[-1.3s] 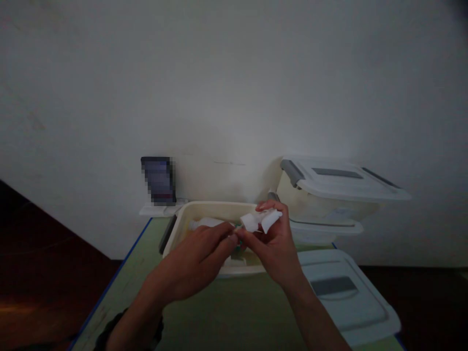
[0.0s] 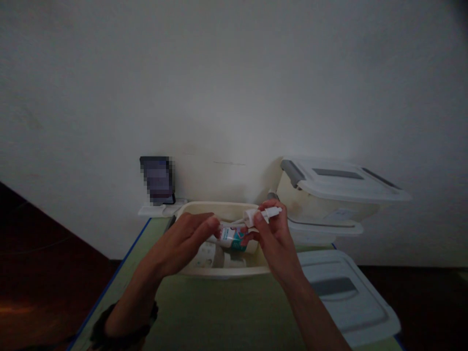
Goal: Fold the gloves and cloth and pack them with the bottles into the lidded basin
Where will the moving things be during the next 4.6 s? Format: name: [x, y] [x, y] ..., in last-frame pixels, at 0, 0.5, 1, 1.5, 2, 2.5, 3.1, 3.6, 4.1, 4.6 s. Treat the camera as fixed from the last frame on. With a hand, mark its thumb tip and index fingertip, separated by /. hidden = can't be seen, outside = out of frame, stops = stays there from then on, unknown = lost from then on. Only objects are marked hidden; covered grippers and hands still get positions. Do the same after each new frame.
white trigger spray head with tube: [259, 215] [257, 218] [218, 202] [209, 212] [213, 207] [210, 207] [211, 203] [215, 202] stops
left hand: [216, 217]/[217, 242] [223, 218]/[210, 235] [192, 199]/[195, 215] [187, 197]/[187, 210] [183, 191]/[188, 203] [153, 182]/[191, 202] [172, 187]/[175, 196] [184, 196]/[186, 193] [188, 197]/[188, 192] [200, 216]/[194, 191]
right hand: [256, 215]/[265, 210] [261, 215]/[264, 210] [221, 206]/[224, 196] [212, 207]/[213, 209] [207, 218]/[220, 194] [214, 220]/[225, 193] [214, 214]/[229, 189] [211, 207]/[231, 185] stops

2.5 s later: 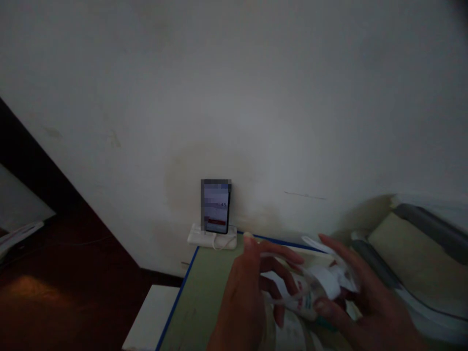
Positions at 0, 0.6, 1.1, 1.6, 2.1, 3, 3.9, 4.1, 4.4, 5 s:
white trigger spray head with tube: [329, 278] [323, 268] [327, 265] [326, 264] [325, 263] [322, 265] [320, 266] [319, 266] [335, 261] [322, 270]
left hand: [254, 232]/[299, 265] [265, 233]/[260, 242] [280, 248]/[268, 236] [283, 249]/[270, 234] [299, 280]/[288, 239] [293, 277]/[287, 247] [289, 272]/[290, 246] [290, 267]/[267, 218] [285, 253]/[252, 214] [296, 269]/[262, 221]
right hand: [315, 288]/[318, 241] [320, 281]/[327, 237] [326, 275]/[336, 234] [327, 276]/[337, 233] [328, 274]/[330, 234] [332, 274]/[326, 234] [326, 272]/[317, 239] [326, 271]/[320, 242] [340, 269]/[345, 247] [325, 281]/[318, 247]

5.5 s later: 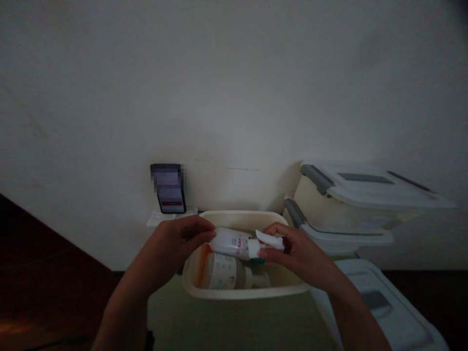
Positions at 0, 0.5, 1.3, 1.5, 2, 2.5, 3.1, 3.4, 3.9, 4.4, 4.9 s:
white trigger spray head with tube: [262, 246] [264, 261] [264, 246] [261, 248] [260, 243] [268, 261] [268, 257] [267, 261] [267, 264] [270, 267] [272, 270]
left hand: [214, 232]/[217, 235] [222, 241]/[227, 242] [226, 245]/[222, 213] [220, 241]/[220, 216] [233, 253]/[236, 223] [222, 264]/[230, 244] [230, 244]/[234, 245] [230, 244]/[236, 249] [229, 247]/[232, 251] [232, 244]/[232, 246] [223, 240]/[227, 231]
right hand: [260, 253]/[262, 247] [263, 260]/[259, 259] [266, 233]/[258, 224] [262, 234]/[256, 222] [260, 233]/[257, 224] [269, 257]/[263, 254] [269, 267]/[269, 259] [271, 270]/[269, 267] [270, 272]/[270, 268] [270, 261]/[270, 262] [270, 260]/[267, 254]

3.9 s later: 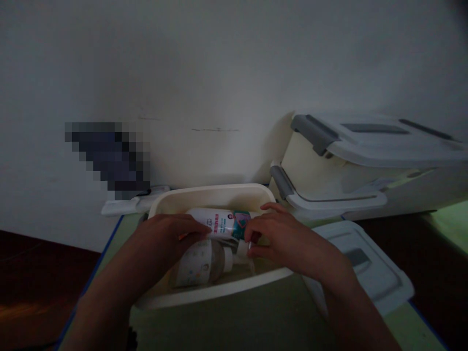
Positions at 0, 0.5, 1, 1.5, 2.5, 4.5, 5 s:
white trigger spray head with tube: [245, 249] [248, 252] [252, 258] [251, 258] [288, 348] stops
white lid with grey handle: [358, 262] [358, 262] [358, 262] [358, 262] [358, 262] [386, 283] [393, 277]
cream plastic basin with grey latches: [216, 249] [216, 249] [216, 249] [216, 249] [216, 249] [233, 311] [233, 266]
left hand: [200, 232]/[206, 234] [204, 228]/[207, 229] [192, 224]/[200, 212] [188, 223]/[198, 215] [179, 205]/[179, 190] [192, 243]/[190, 238] [181, 216]/[182, 224]
right hand: [251, 252]/[250, 249] [251, 240]/[251, 241] [251, 240]/[248, 234] [248, 247]/[248, 249] [268, 233]/[263, 232] [400, 287]/[385, 274] [425, 293]/[427, 280]

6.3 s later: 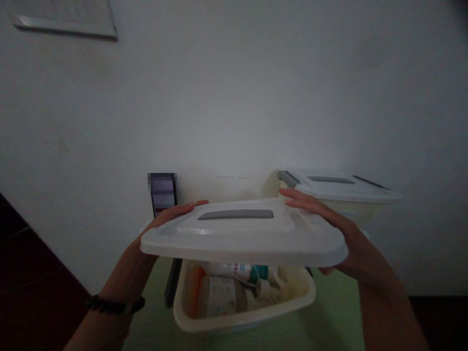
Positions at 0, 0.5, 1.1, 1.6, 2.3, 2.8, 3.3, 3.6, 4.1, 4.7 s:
white lid with grey handle: [240, 227] [230, 202] [230, 208] [227, 205] [224, 204] [225, 206] [227, 211] [228, 234] [228, 255] [227, 277]
left hand: [194, 204]/[207, 203] [191, 220]/[184, 237] [196, 235]/[204, 226] [199, 230]/[200, 219] [199, 230]/[202, 214] [198, 229]/[201, 215] [199, 230]/[201, 222] [193, 234]/[203, 225] [155, 287]/[184, 243] [201, 304]/[208, 292]
right hand: [319, 264]/[287, 205] [284, 205]/[276, 213] [278, 203]/[276, 217] [278, 206]/[270, 223] [261, 211]/[258, 210] [262, 211]/[260, 217] [263, 213]/[261, 217] [267, 236]/[259, 228] [289, 293]/[265, 248] [278, 297]/[263, 254]

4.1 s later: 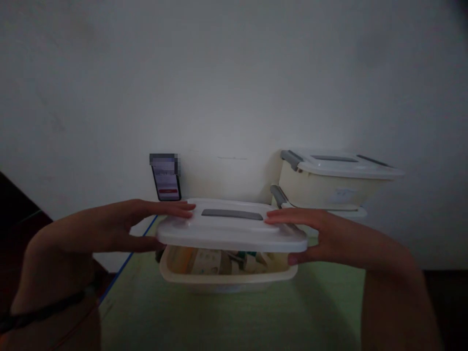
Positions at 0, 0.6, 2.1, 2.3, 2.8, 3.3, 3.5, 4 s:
white lid with grey handle: [232, 222] [231, 240] [229, 239] [229, 238] [227, 225] [225, 217] stops
cream plastic basin with grey latches: [229, 264] [229, 264] [229, 287] [229, 287] [226, 267] [225, 255] stops
left hand: [164, 252]/[189, 216] [207, 265]/[213, 257] [213, 203]/[210, 209] [210, 201]/[206, 208] [211, 194]/[206, 202] [218, 218]/[219, 203] [220, 216]/[221, 200] [216, 215]/[219, 202]
right hand: [287, 258]/[266, 222] [277, 261]/[264, 227] [247, 211]/[246, 203] [250, 208]/[245, 203] [228, 238]/[229, 214] [233, 222]/[238, 202] [232, 218]/[237, 201] [230, 223]/[238, 203]

